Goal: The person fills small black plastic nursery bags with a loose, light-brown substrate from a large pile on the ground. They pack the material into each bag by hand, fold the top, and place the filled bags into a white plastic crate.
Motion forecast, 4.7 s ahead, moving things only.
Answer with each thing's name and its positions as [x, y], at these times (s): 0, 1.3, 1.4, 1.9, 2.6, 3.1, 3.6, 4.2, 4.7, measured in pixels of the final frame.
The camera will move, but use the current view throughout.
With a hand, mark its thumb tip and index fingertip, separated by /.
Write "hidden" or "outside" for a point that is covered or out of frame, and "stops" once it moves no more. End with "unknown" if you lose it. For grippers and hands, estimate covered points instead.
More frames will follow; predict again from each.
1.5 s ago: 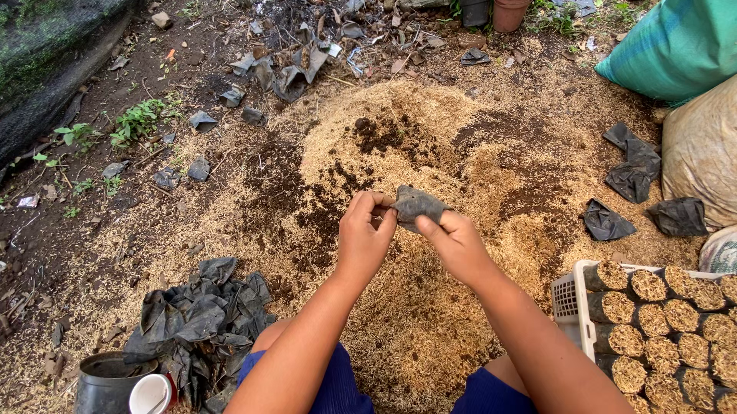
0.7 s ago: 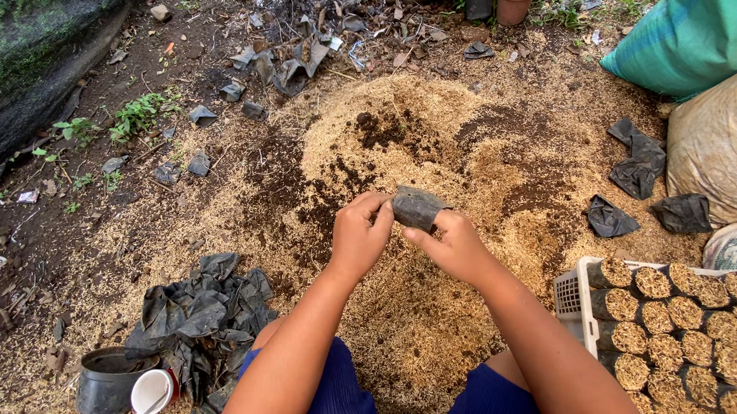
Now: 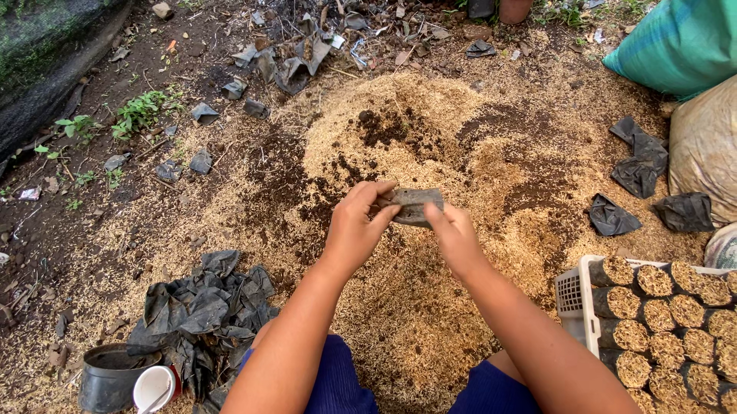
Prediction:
small black plastic nursery bag: [412, 207] [433, 232] [421, 250] [386, 303] [416, 308] [404, 311] stops
left hand: [397, 208]/[395, 185] [260, 349]/[272, 346] [232, 345]/[260, 349] [384, 287]/[385, 279] [441, 335]/[438, 320] [408, 318]/[401, 307] [388, 316]/[390, 308] [392, 314]/[391, 306] [394, 315]/[395, 307]
right hand: [426, 204]/[410, 216] [434, 231]/[428, 239] [420, 245]/[423, 259] [392, 318]/[394, 322] [419, 279]/[428, 260] [486, 305]/[503, 303] [475, 262]/[469, 274] [456, 333]/[479, 338] [436, 278]/[455, 276]

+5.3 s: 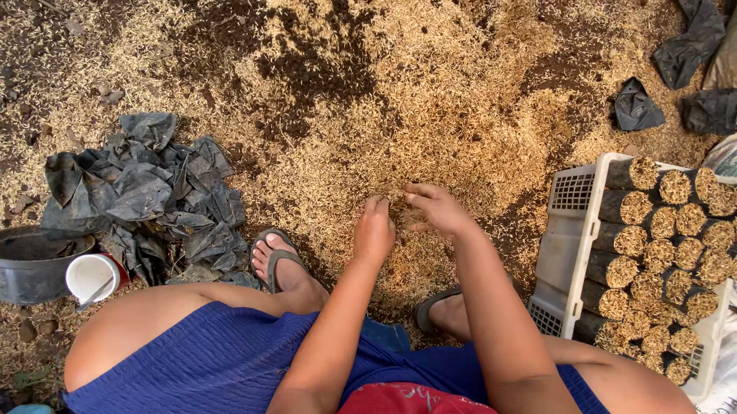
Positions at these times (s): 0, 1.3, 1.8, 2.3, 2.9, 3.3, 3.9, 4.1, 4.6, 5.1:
small black plastic nursery bag: [394, 207] [397, 207] [397, 206] [398, 209] [392, 209] [389, 212] [375, 194] [389, 205] [394, 209] [395, 218]
left hand: [385, 219]/[384, 202] [385, 221]/[387, 203] [389, 208]/[379, 190] [385, 204]/[379, 198] [379, 206]/[380, 199] [383, 206]/[381, 204] [362, 190]/[358, 189] [380, 193]/[378, 195] [391, 206]/[389, 205] [389, 205]/[384, 207]
right hand: [408, 196]/[404, 188] [413, 210]/[409, 207] [403, 214]/[420, 197] [417, 210]/[434, 188] [416, 203]/[406, 195] [390, 229]/[388, 218] [394, 175]/[393, 172] [352, 131]/[354, 123] [322, 115]/[321, 91] [439, 150]/[437, 131]

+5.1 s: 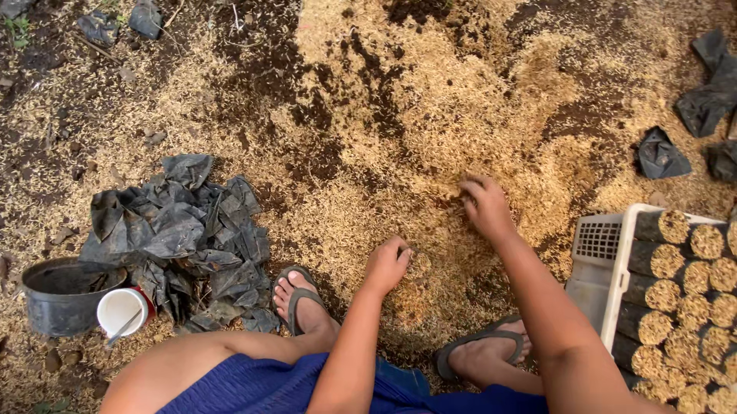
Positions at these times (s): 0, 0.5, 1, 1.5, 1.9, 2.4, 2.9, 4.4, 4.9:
small black plastic nursery bag: [417, 263] [409, 252] [399, 243] [375, 231] [405, 249] stops
left hand: [411, 250]/[406, 252] [399, 241]/[394, 243] [388, 228]/[383, 231] [358, 218]/[355, 221] [389, 240]/[386, 241] [390, 240]/[386, 236] [393, 239]/[392, 237] [391, 241]/[392, 238] [390, 238]/[386, 240]
right hand: [462, 199]/[460, 181] [486, 184]/[514, 168] [481, 196]/[486, 190] [416, 256]/[396, 243] [459, 196]/[472, 181] [484, 205]/[484, 202] [467, 198]/[466, 193] [454, 231]/[455, 240] [543, 108]/[547, 112]

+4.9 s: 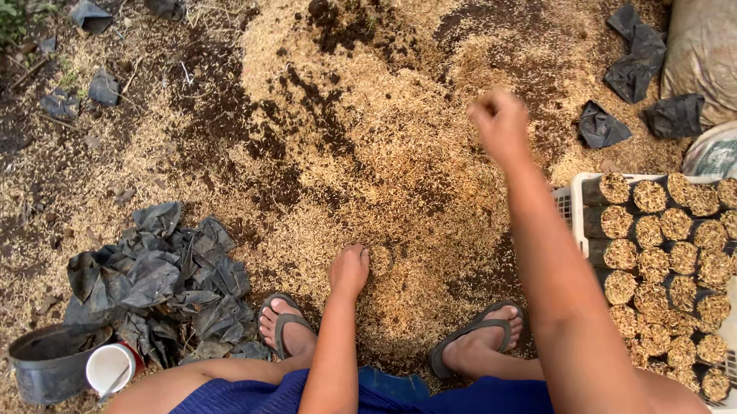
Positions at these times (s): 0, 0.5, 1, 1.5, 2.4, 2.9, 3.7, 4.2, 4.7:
small black plastic nursery bag: [378, 259] [379, 259] [376, 262] [359, 269] [358, 269] [358, 265] [378, 261] stops
left hand: [365, 251]/[363, 255] [364, 251]/[362, 251] [364, 256]/[358, 248] [349, 265]/[342, 257] [351, 264]/[343, 264] [351, 260]/[342, 254] [366, 254]/[361, 248] [369, 260]/[368, 256] [367, 264]/[369, 250]
right hand: [469, 109]/[474, 112] [427, 203]/[428, 193] [429, 213]/[465, 188] [465, 184]/[458, 185] outside outside [411, 240]/[422, 216] [399, 250]/[395, 244] [381, 272]/[381, 267]

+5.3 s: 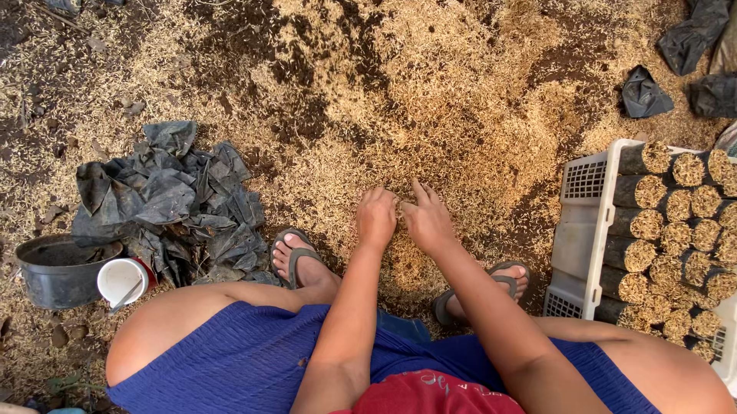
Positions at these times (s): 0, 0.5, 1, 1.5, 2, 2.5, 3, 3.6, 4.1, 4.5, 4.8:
small black plastic nursery bag: [402, 207] [404, 206] [399, 209] [399, 208] [396, 209] [399, 212] [401, 210] [398, 209] [399, 208] [381, 209] [387, 208]
left hand: [389, 198]/[392, 198] [389, 199]/[385, 190] [391, 199]/[394, 197] [380, 195]/[377, 191] [388, 199]/[389, 199] [384, 195]/[383, 189] [392, 200]/[395, 195] [387, 202]/[384, 193] [392, 199]/[392, 198] [382, 205]/[367, 192] [379, 205]/[368, 192]
right hand: [404, 210]/[403, 208] [399, 214]/[411, 199] [397, 216]/[395, 207] [395, 215]/[413, 199] [397, 218]/[394, 210] [394, 221]/[413, 207] [404, 216]/[402, 204] [396, 217]/[408, 197] [399, 219]/[398, 209] [437, 207]/[438, 188] [410, 203]/[407, 184]

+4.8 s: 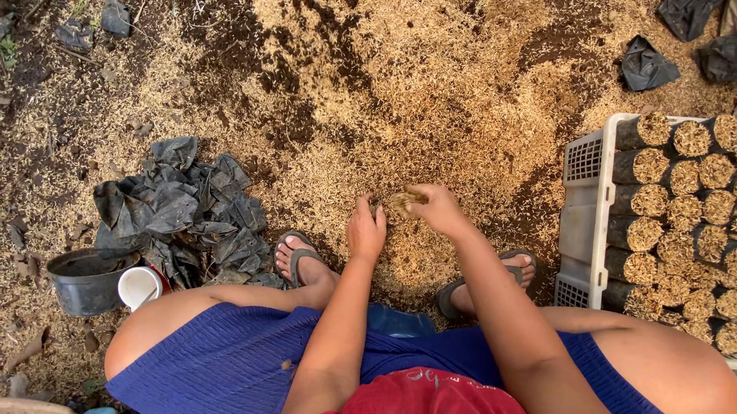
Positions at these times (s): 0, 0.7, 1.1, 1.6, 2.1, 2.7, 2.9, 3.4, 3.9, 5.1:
small black plastic nursery bag: [386, 209] [396, 210] [416, 190] outside outside outside outside outside hidden hidden
left hand: [380, 207]/[369, 195] [383, 209]/[376, 198] [391, 195]/[385, 186] [388, 203]/[377, 187] [403, 198]/[387, 181] [391, 201]/[378, 185] [391, 201]/[378, 185] [400, 194]/[389, 197] [304, 193]/[283, 185] [488, 177]/[487, 179]
right hand: [409, 204]/[406, 185] [400, 210]/[408, 200] [422, 188]/[417, 184] outside outside outside outside outside [589, 190]/[585, 138] [532, 188]/[536, 159]

